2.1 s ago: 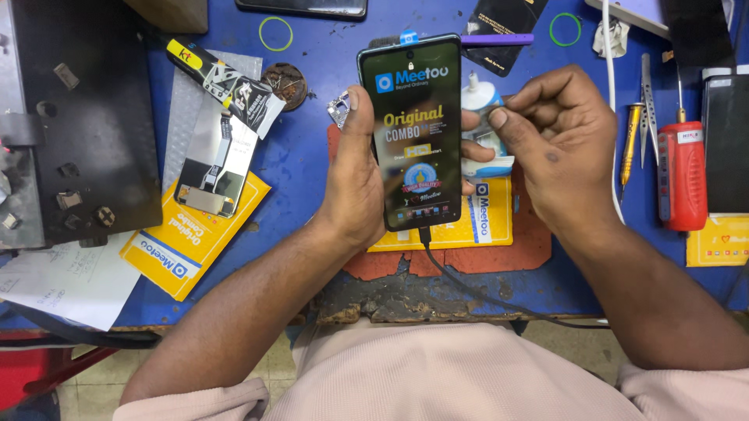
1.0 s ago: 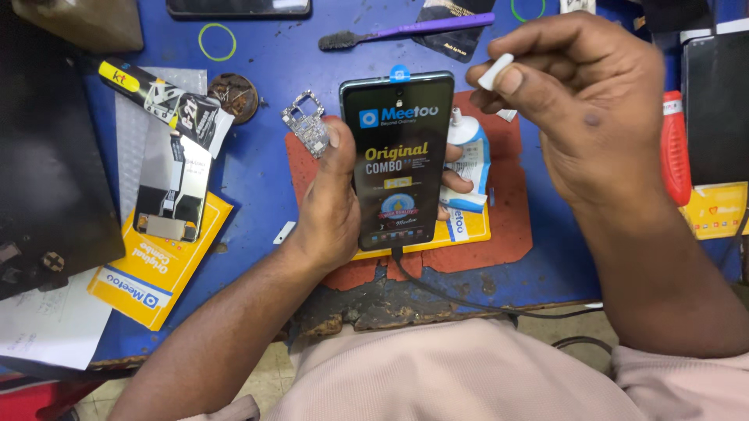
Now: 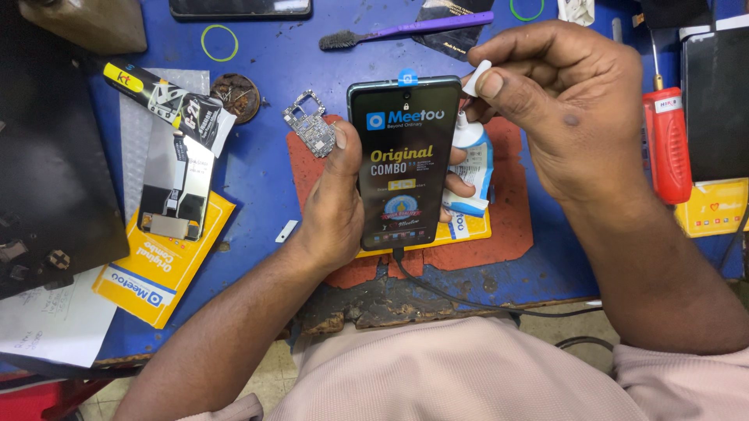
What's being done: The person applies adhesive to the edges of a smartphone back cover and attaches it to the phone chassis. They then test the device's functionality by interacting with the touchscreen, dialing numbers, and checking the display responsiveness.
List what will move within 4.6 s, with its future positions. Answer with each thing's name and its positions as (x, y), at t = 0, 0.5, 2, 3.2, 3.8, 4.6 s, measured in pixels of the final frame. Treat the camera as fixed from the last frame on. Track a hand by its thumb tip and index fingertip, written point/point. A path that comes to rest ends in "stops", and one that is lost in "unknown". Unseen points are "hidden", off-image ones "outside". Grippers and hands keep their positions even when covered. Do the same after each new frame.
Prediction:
smartphone with printed screen film: (404, 164) (402, 164) (406, 170) (394, 159) (347, 129) (334, 121)
blue and white glue tube: (472, 166) (471, 167) (473, 174) (473, 167) (489, 70) (487, 65)
small white glue cap: (476, 78) hidden (474, 86) (458, 97) (491, 10) (509, 12)
left hand: (332, 114)/(446, 122) (332, 114)/(444, 122) (340, 117)/(446, 126) (321, 103)/(438, 120) (261, 94)/(400, 109) (240, 101)/(390, 101)

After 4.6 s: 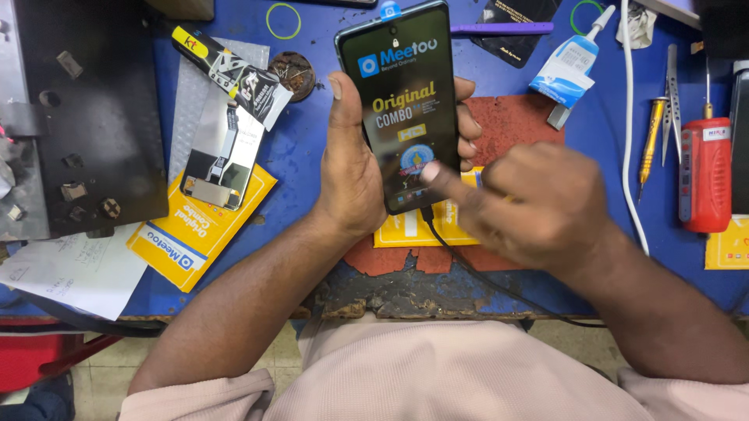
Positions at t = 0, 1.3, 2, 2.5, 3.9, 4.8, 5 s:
smartphone with printed screen film: (404, 109) (415, 116) (421, 120) (397, 106) (392, 108) (402, 107) (405, 109)
left hand: (322, 78)/(459, 96) (338, 85)/(466, 105) (349, 98)/(469, 105) (315, 68)/(454, 86) (303, 59)/(450, 83) (317, 71)/(456, 89) (323, 77)/(457, 91)
right hand: (466, 194)/(434, 180) (486, 180)/(447, 159) (449, 201)/(418, 180) (478, 197)/(441, 175) (480, 211)/(449, 196) (486, 204)/(447, 183) (474, 191)/(443, 164)

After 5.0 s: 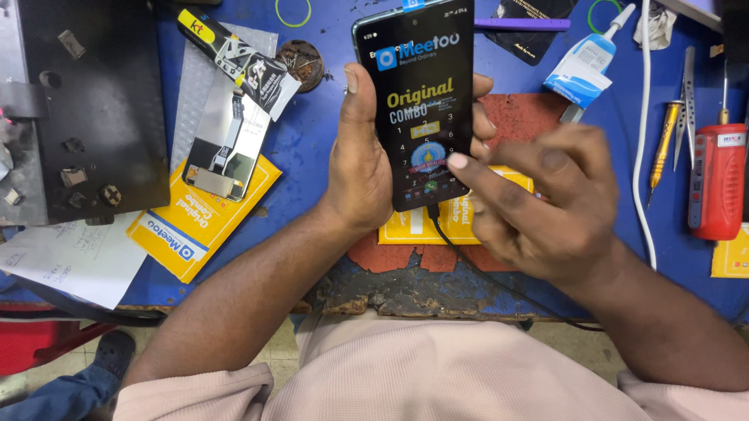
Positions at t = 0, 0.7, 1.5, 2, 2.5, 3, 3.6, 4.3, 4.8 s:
smartphone with printed screen film: (419, 105) (425, 110) (423, 108) (411, 104) (418, 107) (398, 97) (408, 96) (439, 118) (435, 126)
left hand: (339, 69)/(471, 89) (346, 82)/(475, 103) (346, 76)/(470, 97) (329, 67)/(459, 89) (340, 75)/(466, 94) (309, 58)/(452, 79) (319, 60)/(466, 81) (376, 95)/(460, 64) (433, 104)/(434, 54)
right hand: (484, 191)/(455, 162) (456, 188)/(460, 135) (434, 214)/(421, 179) (475, 191)/(447, 177) (441, 206)/(419, 193) (484, 207)/(456, 195) (502, 162)/(521, 139) (449, 188)/(436, 161) (450, 193)/(438, 162)

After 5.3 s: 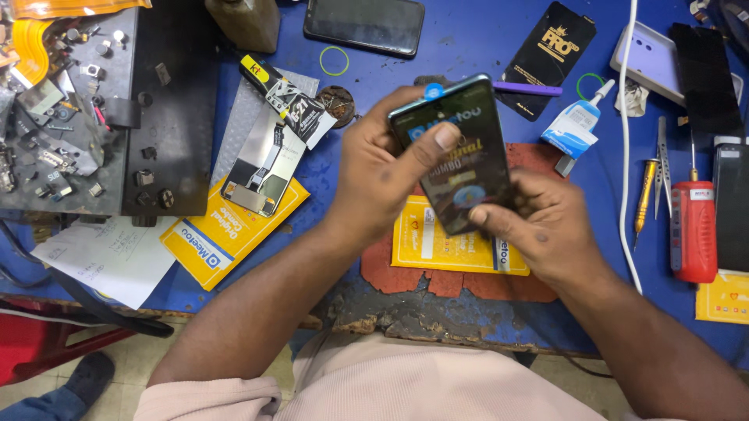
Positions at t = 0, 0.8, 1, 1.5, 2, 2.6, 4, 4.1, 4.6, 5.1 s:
smartphone with printed screen film: (456, 158) (484, 167) (481, 160) (486, 161) (483, 162) (483, 145) (492, 135) (495, 131) (507, 123) (455, 149)
left hand: (449, 137)/(449, 104) (454, 158)/(446, 136) (444, 151)/(433, 131) (443, 145)/(429, 130) (443, 148)/(427, 131) (447, 123)/(436, 80) (494, 194)/(496, 171) (494, 194)/(498, 165) (491, 198)/(500, 149) (456, 143)/(454, 122)
right hand: (477, 214)/(472, 192) (509, 191)/(515, 178) (511, 187)/(521, 174) (525, 191)/(526, 166) (523, 192)/(525, 169) (521, 183)/(520, 165) (508, 184)/(494, 165) (508, 184)/(495, 162) (505, 184)/(508, 155) (478, 211)/(481, 185)

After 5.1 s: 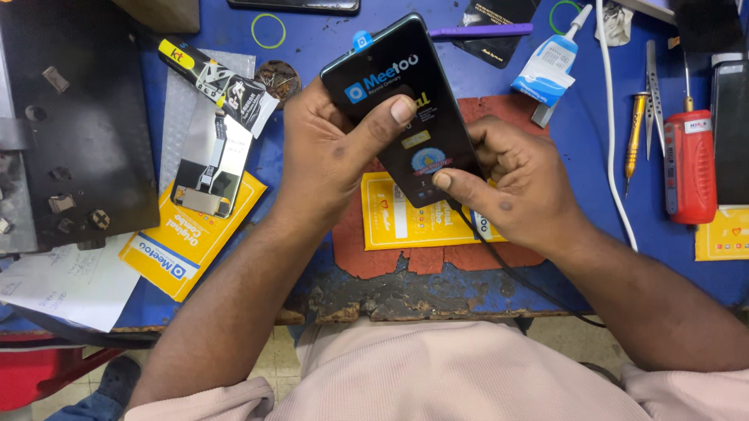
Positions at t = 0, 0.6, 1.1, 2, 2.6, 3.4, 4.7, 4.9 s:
smartphone with printed screen film: (407, 113) (405, 115) (402, 114) (402, 119) (408, 117) (434, 150) (385, 111) (376, 108)
left hand: (403, 107)/(401, 81) (404, 106)/(403, 82) (404, 106)/(398, 79) (405, 111)/(397, 86) (331, 88)/(420, 89) (380, 142)/(431, 127) (302, 88)/(429, 77) (289, 90)/(426, 77)
right hand: (444, 180)/(445, 151) (443, 180)/(464, 103) (440, 180)/(468, 102) (441, 183)/(466, 105) (434, 180)/(486, 62) (445, 184)/(489, 80) (422, 225)/(397, 215) (440, 206)/(413, 197)

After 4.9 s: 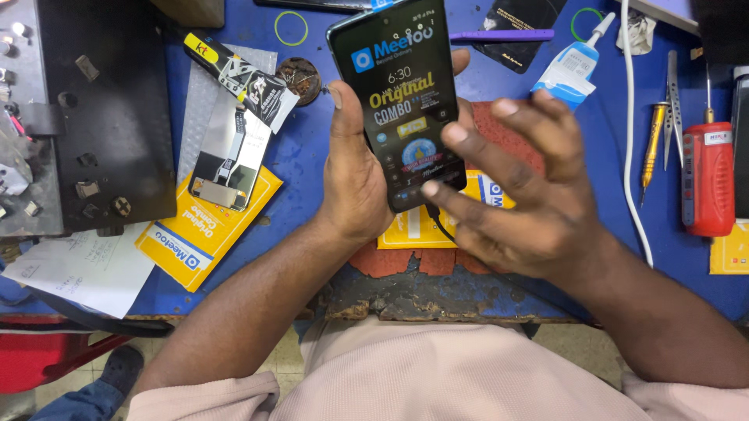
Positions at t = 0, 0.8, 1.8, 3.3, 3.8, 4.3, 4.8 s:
smartphone with printed screen film: (400, 103) (413, 112) (434, 128) stops
left hand: (317, 82)/(451, 74) (335, 86)/(453, 85) (367, 107)/(466, 117) (368, 108)/(445, 112) (369, 108)/(445, 113) (380, 118)/(449, 116) (371, 102)/(454, 103)
right hand: (457, 204)/(431, 194) (465, 224)/(454, 198) (469, 195)/(459, 152) (459, 202)/(448, 164) (459, 197)/(454, 154) (431, 220)/(421, 175) (476, 185)/(464, 150)

